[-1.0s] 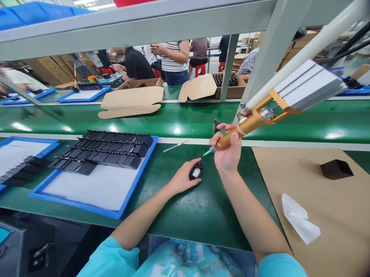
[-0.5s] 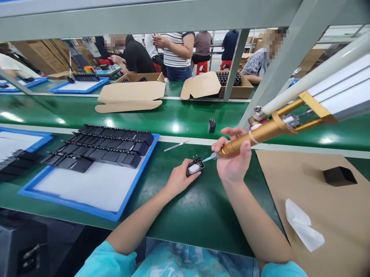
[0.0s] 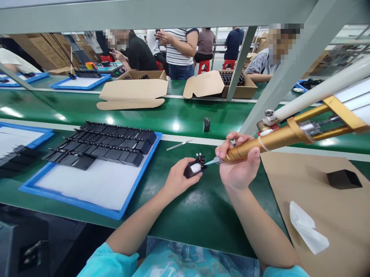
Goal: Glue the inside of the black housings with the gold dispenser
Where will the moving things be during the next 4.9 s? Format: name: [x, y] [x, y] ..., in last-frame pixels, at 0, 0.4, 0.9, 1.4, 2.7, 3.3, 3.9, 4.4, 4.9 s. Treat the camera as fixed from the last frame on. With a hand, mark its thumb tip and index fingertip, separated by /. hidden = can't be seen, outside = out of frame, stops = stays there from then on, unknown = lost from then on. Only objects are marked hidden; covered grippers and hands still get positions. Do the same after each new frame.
gold glue dispenser: [279, 138] [278, 139] [280, 146] [280, 144] [280, 136] [280, 135] [275, 137] [277, 135] [276, 131]
black charger housing: [194, 168] [194, 167] [201, 175] [197, 170] [195, 172] [178, 166] [163, 161] stops
black charger housing: [206, 125] [206, 125] [206, 125] [206, 125] [206, 125] [206, 125] hidden hidden [216, 175]
left hand: [199, 173]/[196, 163] [199, 172]/[195, 162] [209, 181]/[205, 167] [205, 176]/[200, 165] [201, 173]/[201, 167] [198, 175]/[197, 163] [156, 125]/[147, 114] unknown
right hand: [257, 146]/[240, 143] [258, 148]/[238, 138] [259, 160]/[235, 146] [256, 156]/[241, 137] [257, 144]/[246, 131] [255, 143]/[246, 130] [255, 144]/[245, 130] [253, 143]/[246, 130] [254, 139]/[248, 129]

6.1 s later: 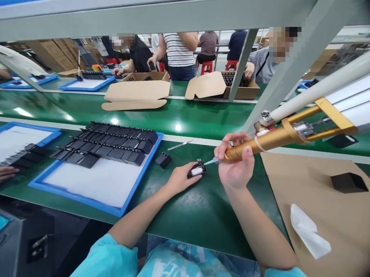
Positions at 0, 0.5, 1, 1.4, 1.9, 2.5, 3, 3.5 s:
gold glue dispenser: [277, 138] [278, 140] [279, 140] [277, 140] [279, 147] [278, 140] [278, 138] [275, 140]
black charger housing: [197, 170] [187, 168] [186, 168] [191, 171] [195, 176] [192, 172] [196, 172] [195, 175]
left hand: [200, 176]/[200, 164] [197, 173]/[195, 162] [197, 174]/[195, 162] [201, 176]/[200, 163] [206, 180]/[203, 164] [198, 179]/[199, 166] [199, 174]/[204, 168] [199, 176]/[203, 169]
right hand: [248, 146]/[236, 138] [247, 150]/[234, 140] [249, 151]/[238, 137] [247, 153]/[236, 141] [246, 161]/[234, 149] [249, 153]/[241, 137] [249, 150]/[243, 134] [249, 148]/[243, 134]

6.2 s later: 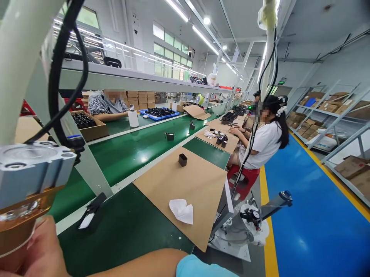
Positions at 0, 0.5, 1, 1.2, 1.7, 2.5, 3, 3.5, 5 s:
gold glue dispenser: hidden hidden [37, 218] [48, 211] [31, 219] [24, 221] outside outside [35, 218]

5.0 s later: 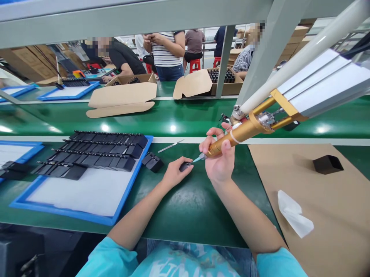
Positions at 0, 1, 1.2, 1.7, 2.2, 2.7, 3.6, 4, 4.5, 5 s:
gold glue dispenser: [247, 129] [243, 127] [242, 127] [242, 128] [246, 129] [248, 129] [229, 141] [228, 142] [226, 143] [243, 132]
black charger housing: [149, 160] [149, 160] [149, 160] [149, 160] [149, 160] [137, 172] [99, 209] [94, 209] [84, 172] hidden
black charger housing: [156, 165] [156, 165] [156, 165] [156, 165] [156, 165] [146, 173] [115, 198] [108, 199] [92, 171] hidden
black charger housing: [184, 165] [182, 165] [182, 167] [174, 165] [166, 164] [159, 163] [129, 188] [121, 189] [101, 170] hidden
left hand: [192, 166]/[192, 162] [189, 168]/[190, 162] [191, 168]/[190, 164] [192, 171]/[190, 162] [183, 171]/[181, 160] [164, 169]/[155, 151] [72, 208]/[113, 178] [71, 214]/[103, 182] [105, 173]/[86, 160] [101, 152]/[83, 139]
right hand: [225, 139]/[222, 129] [225, 137]/[224, 131] [225, 137]/[224, 131] [225, 137]/[223, 131] [226, 137]/[223, 128] [227, 138]/[224, 127] [236, 132]/[229, 130] unknown

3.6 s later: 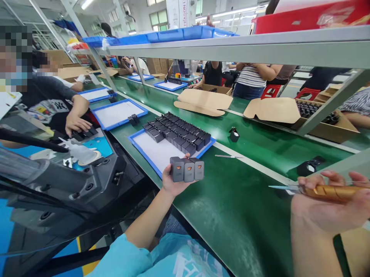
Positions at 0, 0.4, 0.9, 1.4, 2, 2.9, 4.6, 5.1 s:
gold glue dispenser: [347, 194] [344, 194] [341, 193] outside outside outside [337, 194] outside
black charger housing: [178, 171] [173, 168] [165, 139] hidden hidden hidden hidden hidden
black charger housing: [189, 171] [184, 168] [169, 142] hidden hidden hidden hidden hidden
black charger housing: [199, 170] [192, 166] [172, 144] hidden hidden hidden hidden hidden
black charger housing: [234, 135] [234, 135] [234, 135] [234, 135] [219, 122] [268, 173] stops
black charger housing: [307, 168] [307, 168] [307, 168] [307, 168] [307, 168] [277, 137] [251, 176] [309, 171]
left hand: [169, 160]/[189, 155] [166, 163]/[181, 154] [174, 147]/[169, 133] [182, 133]/[178, 119] [225, 127]/[219, 120] [253, 145]/[247, 126] [249, 194]/[243, 177] [250, 189]/[250, 176]

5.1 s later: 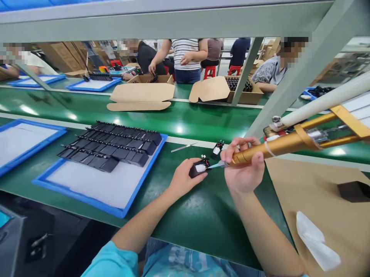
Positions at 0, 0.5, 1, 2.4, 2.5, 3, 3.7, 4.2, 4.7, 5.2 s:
gold glue dispenser: [289, 143] [290, 144] [291, 147] [306, 165] [312, 157] [295, 133] [300, 137] [299, 137] [297, 136] [292, 139]
black charger housing: [199, 168] [199, 168] [207, 175] [203, 180] [204, 179] [206, 174] [207, 176] [206, 180] [207, 178] [164, 166]
left hand: [205, 173]/[202, 161] [205, 174]/[202, 162] [213, 181]/[210, 166] [211, 189]/[212, 169] [210, 187]/[211, 170] [210, 176]/[216, 170] [213, 176]/[213, 174] [209, 178]/[213, 172] [206, 181]/[208, 168] [183, 145]/[175, 126]
right hand: [260, 153]/[248, 142] [259, 152]/[247, 141] [261, 157]/[246, 144] [297, 159]/[290, 152] [295, 159]/[288, 150] [270, 138]/[264, 131] [271, 141]/[265, 134] stops

